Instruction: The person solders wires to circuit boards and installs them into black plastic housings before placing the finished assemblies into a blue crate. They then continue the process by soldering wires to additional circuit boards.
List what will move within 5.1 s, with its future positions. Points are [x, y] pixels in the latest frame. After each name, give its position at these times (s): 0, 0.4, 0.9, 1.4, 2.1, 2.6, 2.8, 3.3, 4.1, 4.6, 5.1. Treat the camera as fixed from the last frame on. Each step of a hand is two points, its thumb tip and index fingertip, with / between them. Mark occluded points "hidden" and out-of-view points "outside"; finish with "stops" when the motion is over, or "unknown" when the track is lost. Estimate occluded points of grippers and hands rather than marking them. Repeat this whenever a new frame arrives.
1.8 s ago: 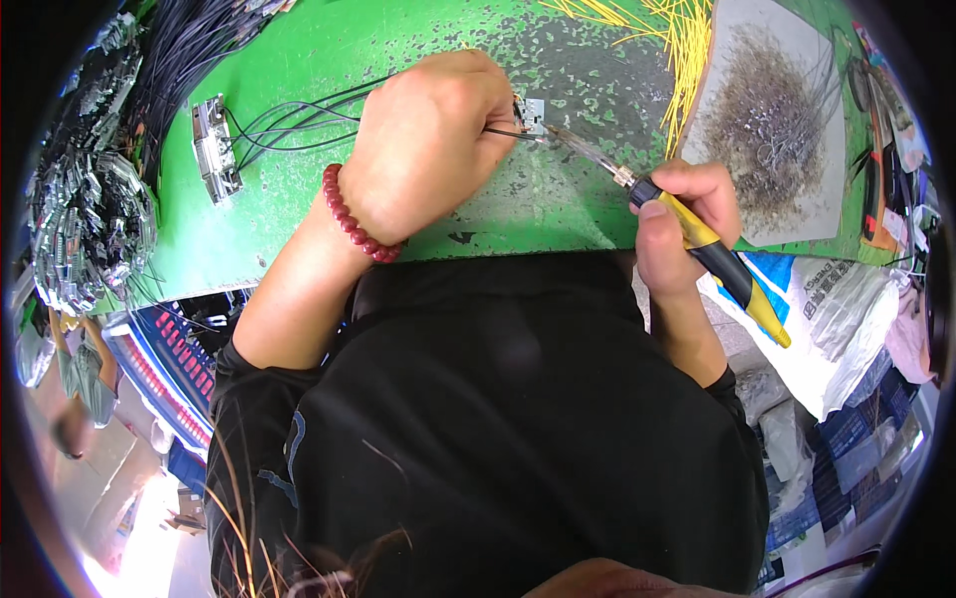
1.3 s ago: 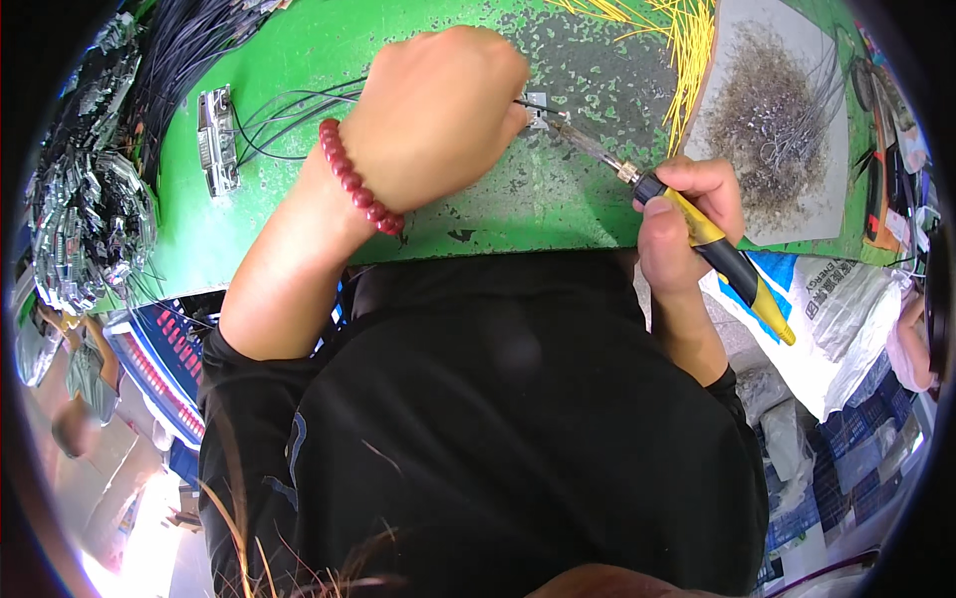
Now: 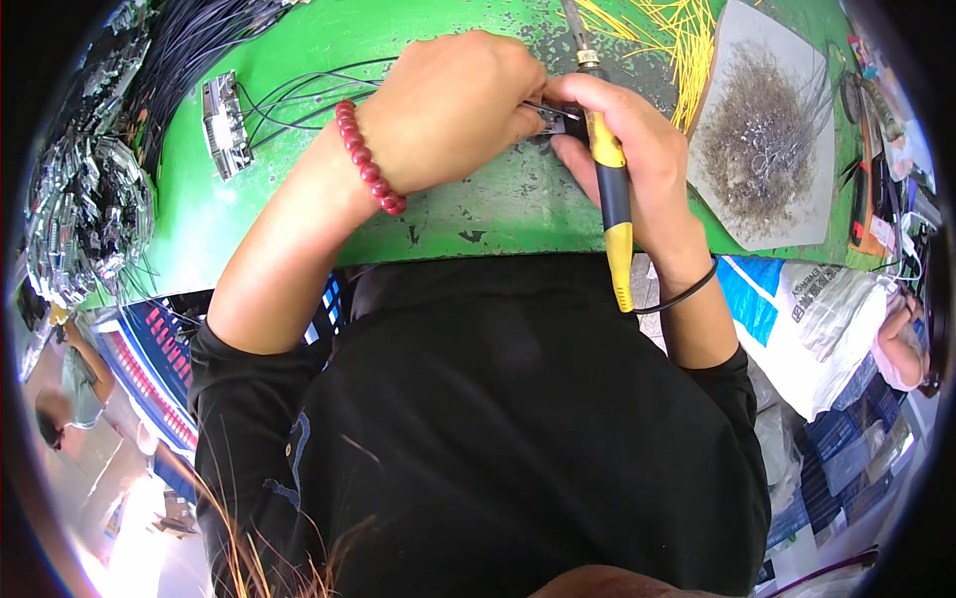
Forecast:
yellow and black soldering iron: [606, 149] [604, 137] [677, 172] [694, 217] [683, 177] [638, 139] [631, 131] [651, 154] [635, 131] [674, 152] [702, 222]
left hand: [520, 115]/[503, 103] [529, 123]/[525, 114] [532, 117]/[520, 105] [531, 115]/[516, 105] [532, 117]/[517, 106] [531, 115]/[517, 109] [532, 116]/[518, 108] [539, 111]/[526, 102] [532, 112]/[521, 110] stops
right hand: [563, 140]/[556, 84] [556, 132]/[559, 74] [626, 151]/[633, 93] [646, 190]/[660, 169] [631, 154]/[652, 99] [580, 109]/[582, 64] [578, 111]/[574, 67] [588, 115]/[599, 75] [570, 109]/[580, 59] [617, 114]/[630, 72] [659, 188]/[670, 168]

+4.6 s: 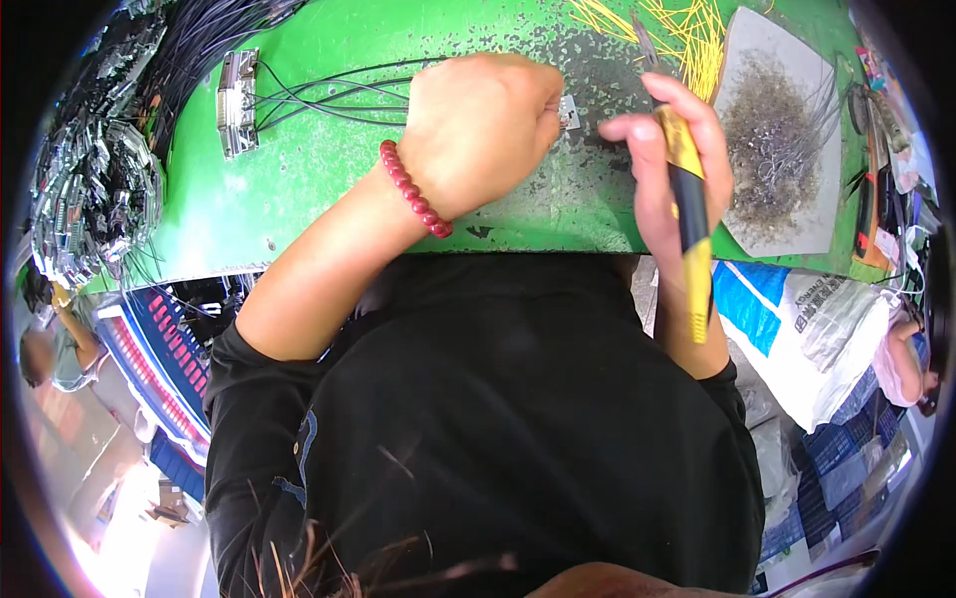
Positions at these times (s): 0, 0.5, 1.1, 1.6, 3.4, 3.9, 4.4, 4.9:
yellow and black soldering iron: [683, 157] [708, 227] [692, 221] [704, 226] [701, 215] [618, 167] [675, 188] [699, 221]
small square circuit board: [568, 112] [567, 112] [566, 111] [567, 111] [564, 116] [561, 127] stops
left hand: [550, 111]/[538, 106] [546, 107]/[532, 110] [546, 109]/[530, 107] [547, 109]/[531, 108] [532, 106]/[522, 105] [539, 121]/[534, 112] [539, 122]/[525, 117] [537, 121]/[523, 120]
right hand: [628, 118]/[642, 77] [667, 193]/[678, 174] [641, 190]/[662, 175] [655, 197]/[680, 179] [653, 185]/[676, 162] [571, 142]/[566, 97] [616, 157]/[629, 102] [652, 192]/[670, 179]

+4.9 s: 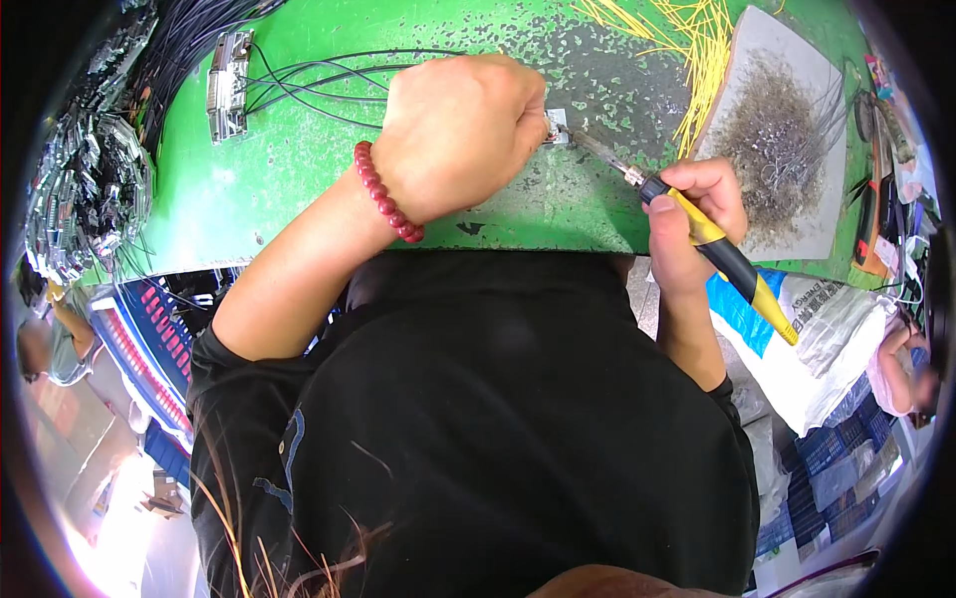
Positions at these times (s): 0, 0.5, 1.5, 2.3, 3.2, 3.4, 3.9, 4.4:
yellow and black soldering iron: [699, 224] [697, 223] [678, 194] [668, 179] [670, 166] [781, 257] [846, 75] [822, 139]
right hand: [652, 193]/[671, 180] [649, 196]/[667, 181] [605, 150]/[626, 104] [628, 117]/[630, 89] [639, 115]/[643, 87] [779, 177]/[786, 151] unknown

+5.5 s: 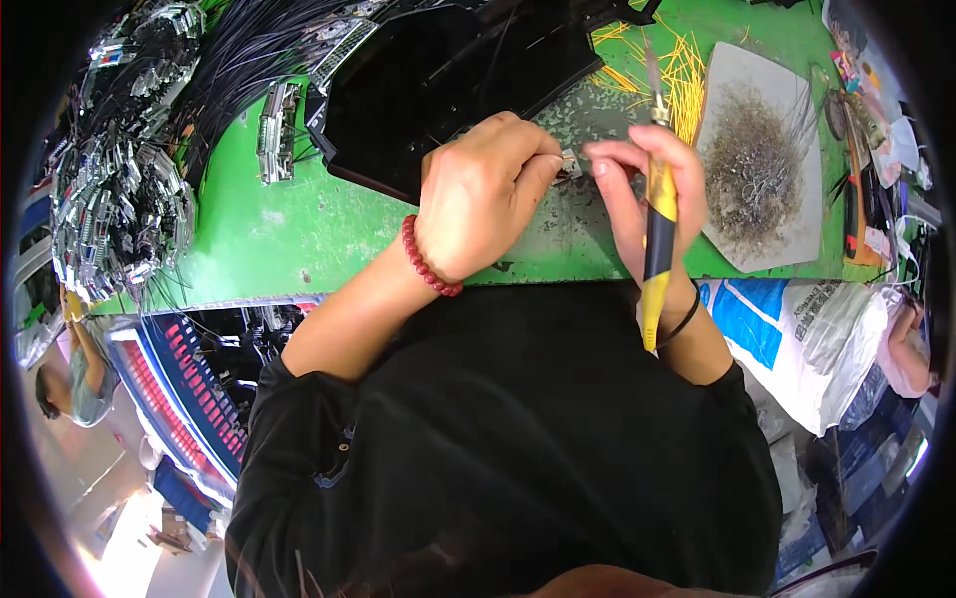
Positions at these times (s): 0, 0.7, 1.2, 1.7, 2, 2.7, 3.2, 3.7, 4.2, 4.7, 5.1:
yellow and black soldering iron: [662, 194] [657, 199] [662, 187] [647, 186] [643, 182] [645, 172] [652, 166] [647, 166] [647, 180] [647, 171] [650, 172]
black plastic housing: [448, 82] [439, 91] [440, 92] [443, 92] [440, 94] [438, 94] [439, 96] [437, 98] stops
right hand: [592, 165]/[625, 130] [596, 168]/[620, 133] [599, 158]/[622, 121] [578, 160]/[606, 116] [573, 161]/[605, 116] [566, 159]/[611, 102] [581, 153]/[631, 100] [570, 152]/[611, 96] [581, 155]/[596, 114] stops

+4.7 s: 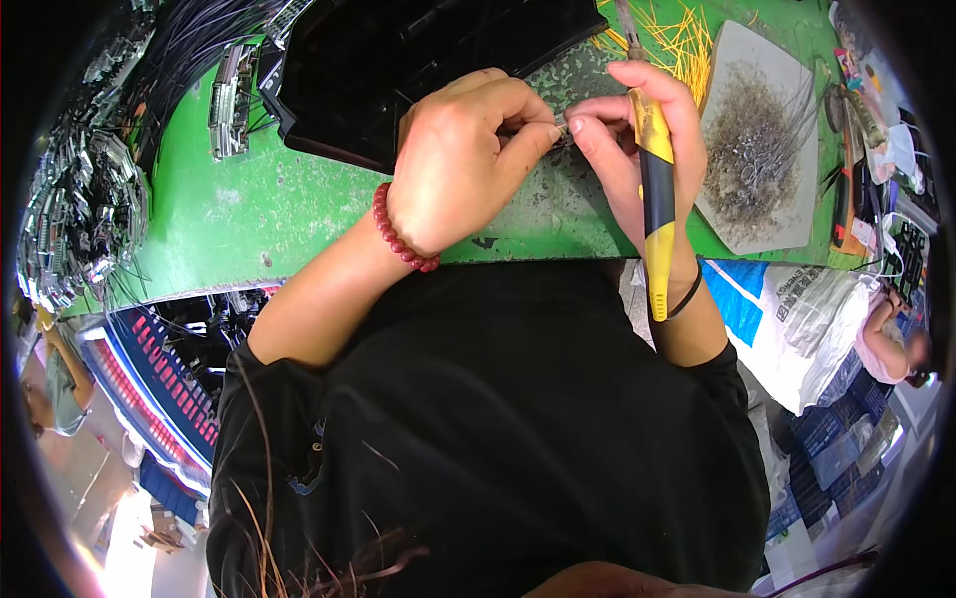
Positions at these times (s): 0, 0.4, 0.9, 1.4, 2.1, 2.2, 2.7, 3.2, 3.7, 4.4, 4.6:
yellow and black soldering iron: [654, 147] [659, 148] [668, 162] [661, 141] [645, 159] [651, 166] [604, 170] [680, 189] [793, 299] [782, 286] [784, 285]
black plastic housing: [415, 57] [416, 58] [418, 55] [419, 55] [423, 60] [422, 59] [408, 63] [414, 59] [444, 17] stops
right hand: [579, 123]/[603, 74] [586, 122]/[609, 73] [592, 131]/[621, 85] [578, 120]/[601, 66] [575, 125]/[595, 84] [589, 130]/[611, 90] [567, 151]/[565, 99] [626, 151]/[654, 106] [789, 263]/[794, 248] [769, 249]/[777, 244] [771, 249]/[777, 243]

